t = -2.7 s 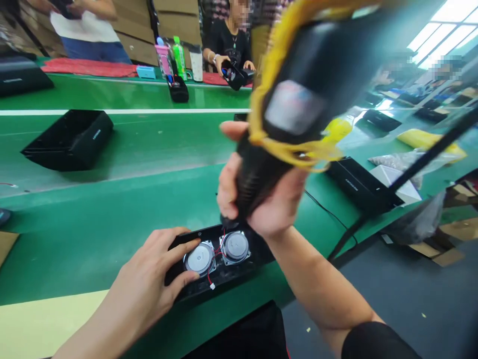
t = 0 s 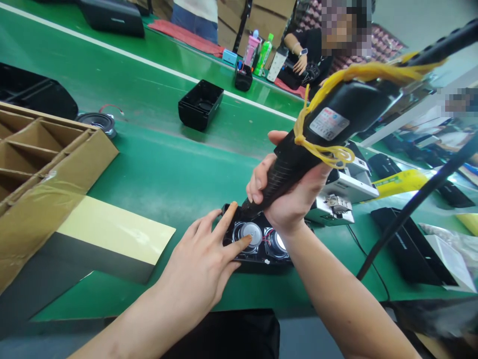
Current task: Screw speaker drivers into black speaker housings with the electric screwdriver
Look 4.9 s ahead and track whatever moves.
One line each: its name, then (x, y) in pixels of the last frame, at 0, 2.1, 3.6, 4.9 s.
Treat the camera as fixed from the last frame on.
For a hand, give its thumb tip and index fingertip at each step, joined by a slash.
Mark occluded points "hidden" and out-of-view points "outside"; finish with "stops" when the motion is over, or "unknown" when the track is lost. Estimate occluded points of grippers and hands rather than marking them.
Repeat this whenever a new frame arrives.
black electric screwdriver: (310, 145) outside (457, 243) outside
left hand: (234, 254)/(251, 238) (247, 251)/(277, 237) (261, 254)/(281, 236) (262, 254)/(280, 237)
right hand: (332, 153)/(271, 136) outside/(457, 166) outside/(423, 214) outside

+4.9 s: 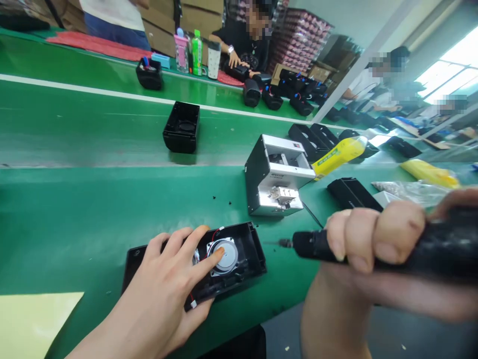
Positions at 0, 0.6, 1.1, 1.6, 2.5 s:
black electric screwdriver: (422, 245) (406, 151) (475, 198) (334, 298) (275, 265)
left hand: (204, 282)/(222, 254) (197, 278)/(223, 253) (207, 282)/(223, 254) (213, 290)/(224, 255) (213, 292)/(222, 256)

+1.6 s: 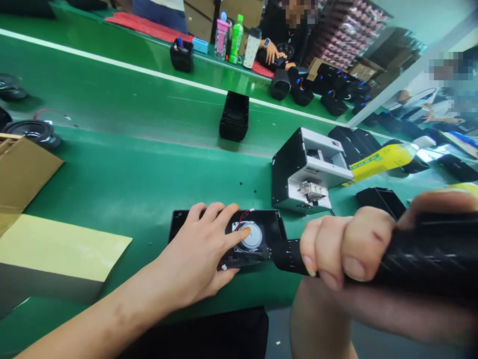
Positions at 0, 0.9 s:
black electric screwdriver: (411, 257) (333, 234)

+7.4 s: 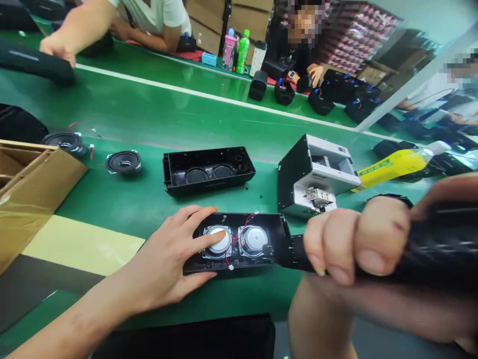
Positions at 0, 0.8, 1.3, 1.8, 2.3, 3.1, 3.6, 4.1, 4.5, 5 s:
black electric screwdriver: hidden (318, 232) (301, 266) (309, 273) (462, 232) outside (442, 199) hidden (226, 240) (229, 233)
black speaker housing: (235, 242) (232, 242) (232, 245) (231, 244) (234, 245) (234, 247) (233, 246) (229, 245) (221, 243) (222, 241)
left hand: (209, 262)/(224, 237) (210, 266)/(223, 239) (213, 270)/(223, 241) (213, 268)/(224, 242) (208, 260)/(223, 238) (204, 256)/(225, 237) (206, 260)/(224, 236) (204, 276)/(216, 236) (206, 274)/(218, 238) (207, 271)/(219, 237)

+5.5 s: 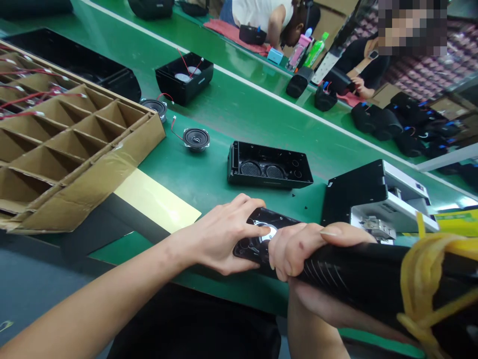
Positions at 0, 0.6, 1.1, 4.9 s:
black electric screwdriver: (377, 279) (367, 271) (366, 273) hidden
black speaker housing: (275, 241) (272, 241) (272, 242) (334, 94)
left hand: (258, 263)/(272, 237) (258, 263)/(271, 238) (258, 263)/(270, 239) (222, 181)/(231, 171)
right hand: (323, 259)/(323, 241) (331, 260)/(314, 239) (337, 264)/(324, 237) unknown

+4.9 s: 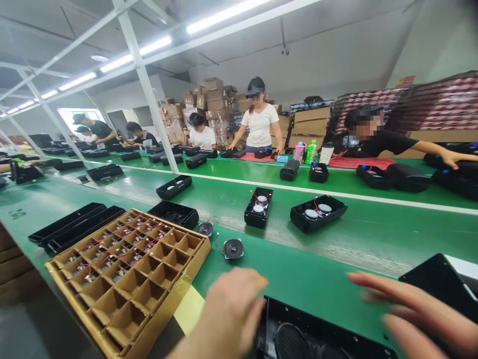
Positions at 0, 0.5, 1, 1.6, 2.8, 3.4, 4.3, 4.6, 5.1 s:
round speaker driver with wire: (205, 230) (210, 231) (215, 231) (230, 271) (290, 326) (291, 331) (294, 355) (294, 351) (294, 350)
round speaker driver with wire: (233, 249) (233, 250) (246, 246) (369, 306) (353, 355) outside outside stops

